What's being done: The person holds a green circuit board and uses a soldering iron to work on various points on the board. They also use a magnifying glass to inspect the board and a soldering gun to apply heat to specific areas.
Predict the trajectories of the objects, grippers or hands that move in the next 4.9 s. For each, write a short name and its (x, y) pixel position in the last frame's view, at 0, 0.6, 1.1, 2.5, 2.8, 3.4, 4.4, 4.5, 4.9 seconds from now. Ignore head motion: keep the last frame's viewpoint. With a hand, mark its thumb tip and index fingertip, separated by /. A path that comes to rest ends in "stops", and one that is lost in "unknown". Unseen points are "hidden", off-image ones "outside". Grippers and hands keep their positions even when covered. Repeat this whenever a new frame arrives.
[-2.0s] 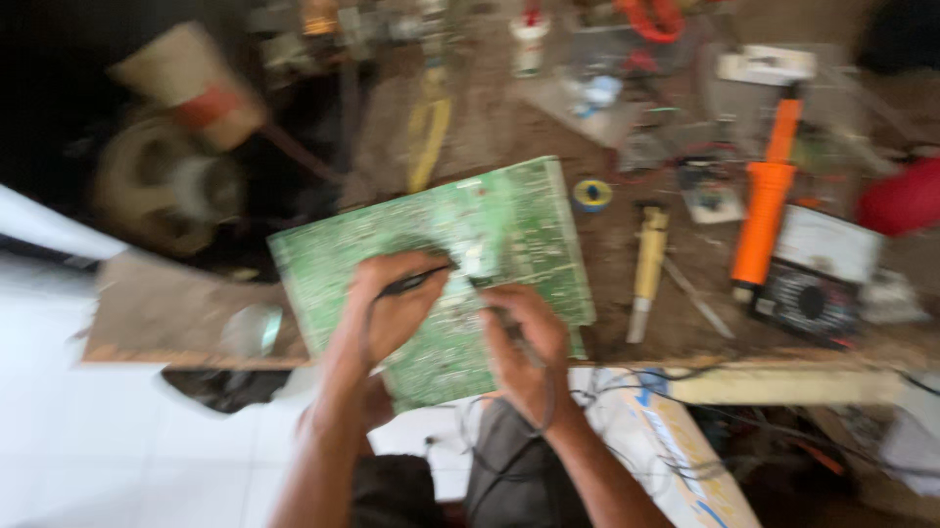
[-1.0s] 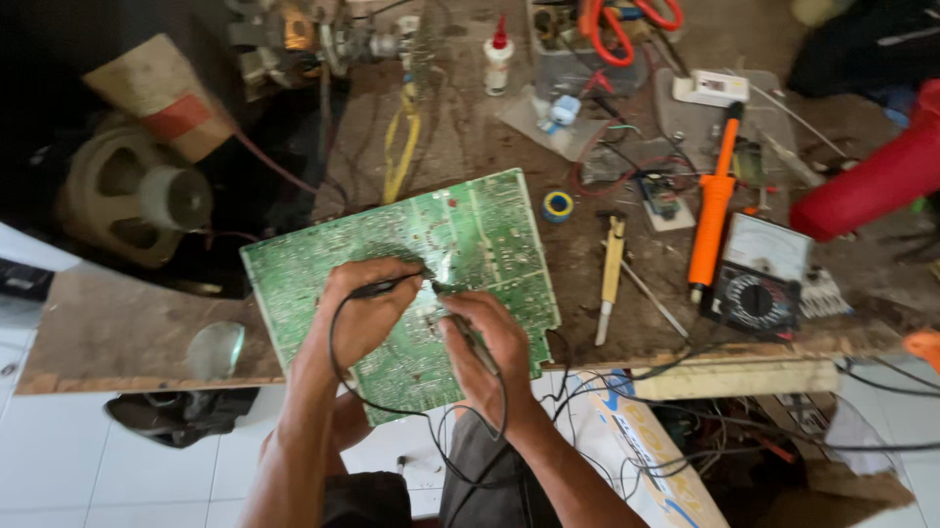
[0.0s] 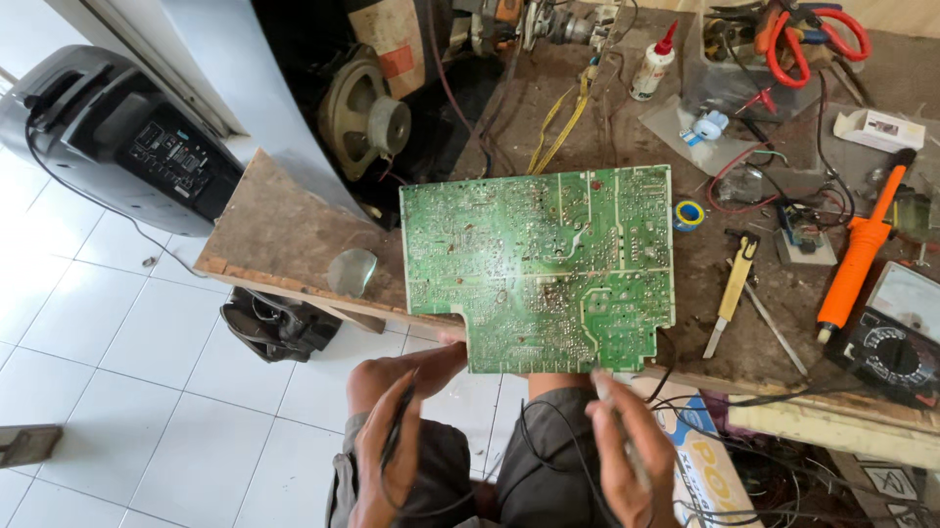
black multimeter probe: (397, 425) (394, 466) (392, 478) (477, 401) stops
grey multimeter probe: (624, 436) (560, 509) (538, 501) (652, 325) (602, 282) (605, 280) (590, 295) stops
left hand: (419, 410)/(416, 383) (413, 453)/(419, 430) (410, 461)/(413, 433) (503, 385)/(501, 355) stops
right hand: (603, 421)/(600, 385) (540, 488)/(535, 457) (521, 486)/(516, 467) (594, 327)/(591, 345) (562, 281)/(560, 282) (564, 275)/(565, 276) (556, 288)/(555, 287) stops

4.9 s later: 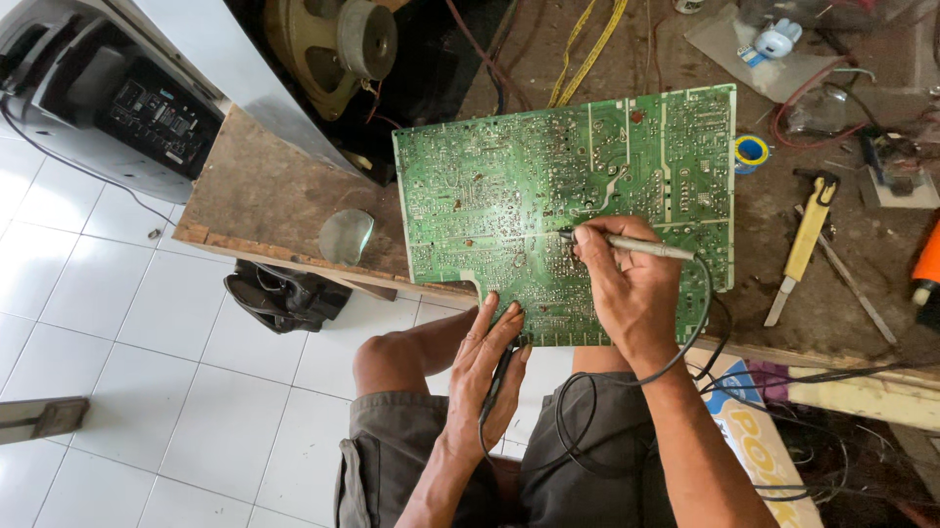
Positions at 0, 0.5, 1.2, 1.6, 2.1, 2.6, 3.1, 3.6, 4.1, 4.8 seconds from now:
black multimeter probe: (499, 374) (500, 375) (500, 376) (501, 375) (500, 375) (500, 378) (456, 406) (404, 401) (396, 395) (389, 393)
grey multimeter probe: (633, 243) (562, 312) (572, 302) (578, 301) (584, 296) (583, 293) (581, 289) (586, 290) (586, 295) (606, 295)
left hand: (524, 359)/(523, 328) (526, 359)/(523, 328) (527, 358)/(524, 327) (527, 358)/(525, 327) (526, 358)/(524, 329) (525, 360)/(524, 330) (484, 390)/(479, 354) (424, 388)/(421, 368) (415, 385)/(410, 364) (407, 380)/(402, 360)
right hand: (583, 243)/(581, 243) (543, 296)/(551, 270) (554, 285)/(553, 265) (558, 283)/(556, 263) (559, 281)/(558, 261) (561, 279)/(560, 256) (559, 280)/(555, 259) (559, 281)/(557, 259) (558, 281)/(557, 257) (574, 283)/(573, 263)

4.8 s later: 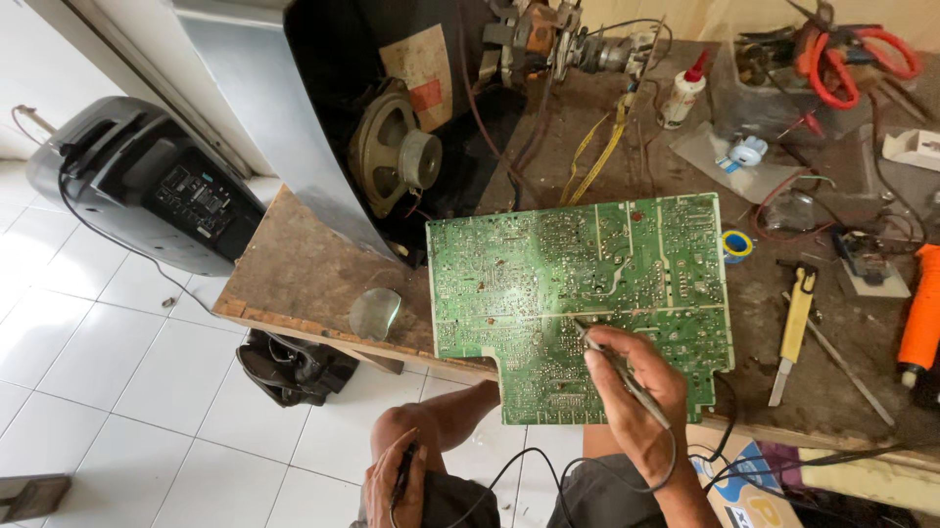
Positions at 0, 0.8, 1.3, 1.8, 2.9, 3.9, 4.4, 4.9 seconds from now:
black multimeter probe: (404, 472) (517, 382) (542, 375) (544, 377) (554, 373) (552, 368) (548, 362) (557, 367)
grey multimeter probe: (624, 375) (625, 369) (622, 375) (609, 383) (612, 385) (603, 386) (616, 379) (614, 384)
left hand: (423, 458)/(418, 437) (542, 372)/(528, 332) (565, 362)/(562, 339) (563, 365)/(565, 340) (568, 364)/(568, 340) (568, 364)/(567, 344) (566, 355)/(562, 333) (574, 359)/(572, 336)

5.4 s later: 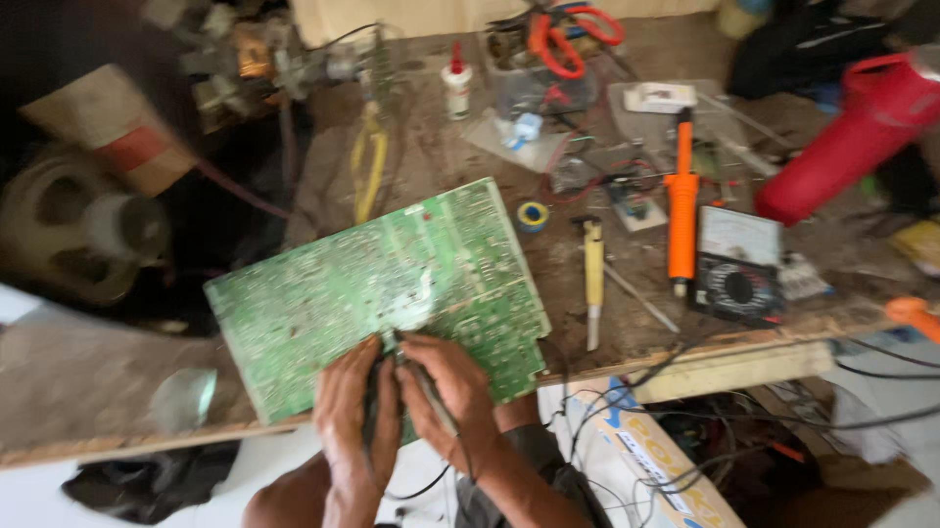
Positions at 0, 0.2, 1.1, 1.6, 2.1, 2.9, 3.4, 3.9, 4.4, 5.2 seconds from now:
black multimeter probe: (373, 386) (366, 393) (366, 395) (366, 395) (363, 396) (360, 407) (364, 404) stops
grey multimeter probe: (427, 387) (421, 393) (436, 388) (437, 390) (429, 395) (446, 392) (442, 394) (442, 396) (442, 400) (430, 400)
right hand: (404, 376)/(399, 357) (402, 382)/(395, 362) (413, 381)/(410, 359) (413, 383)/(409, 359) (409, 384)/(404, 362) (418, 389)/(417, 364) (416, 388)/(414, 368) (418, 387)/(414, 367) (418, 388)/(414, 369) (412, 389)/(405, 371)

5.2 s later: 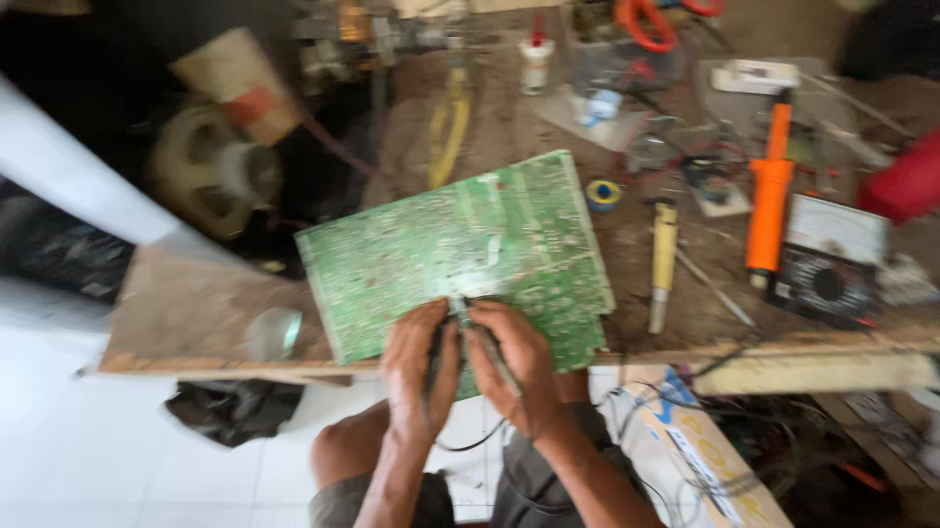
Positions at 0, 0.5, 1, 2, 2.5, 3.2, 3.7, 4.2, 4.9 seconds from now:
black multimeter probe: (436, 349) (450, 350) (454, 355) (460, 341) (439, 346) (442, 338) stops
grey multimeter probe: (492, 352) (542, 300) (528, 303) (513, 308) (526, 317) (516, 326) (518, 327) (520, 327) (511, 330)
right hand: (476, 340)/(471, 323) (510, 302)/(508, 280) (495, 306)/(495, 290) (480, 308)/(475, 308) (490, 317)/(492, 298) (490, 320)/(489, 306) (492, 320)/(491, 306) (495, 321)/(493, 307) (484, 321)/(480, 306)

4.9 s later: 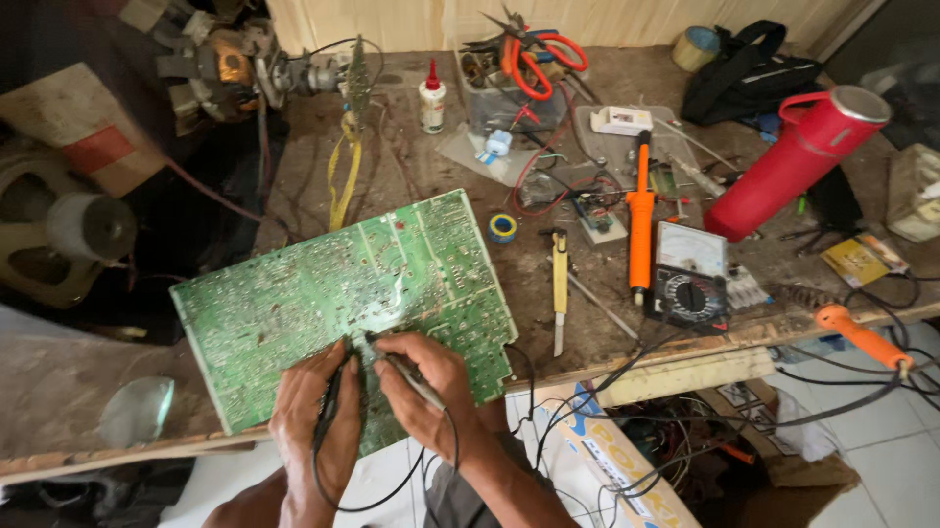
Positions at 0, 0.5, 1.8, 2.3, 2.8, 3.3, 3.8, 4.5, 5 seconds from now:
black multimeter probe: (332, 392) (305, 481) (320, 468) (324, 468) stops
grey multimeter probe: (411, 377) (470, 373) (402, 339) (409, 331) (404, 330) (407, 331) stops
left hand: (356, 373)/(349, 355) (334, 450)/(325, 429) (344, 441)/(341, 419) stops
right hand: (382, 371)/(377, 355) (439, 375)/(439, 349) (370, 346)/(364, 347) stops

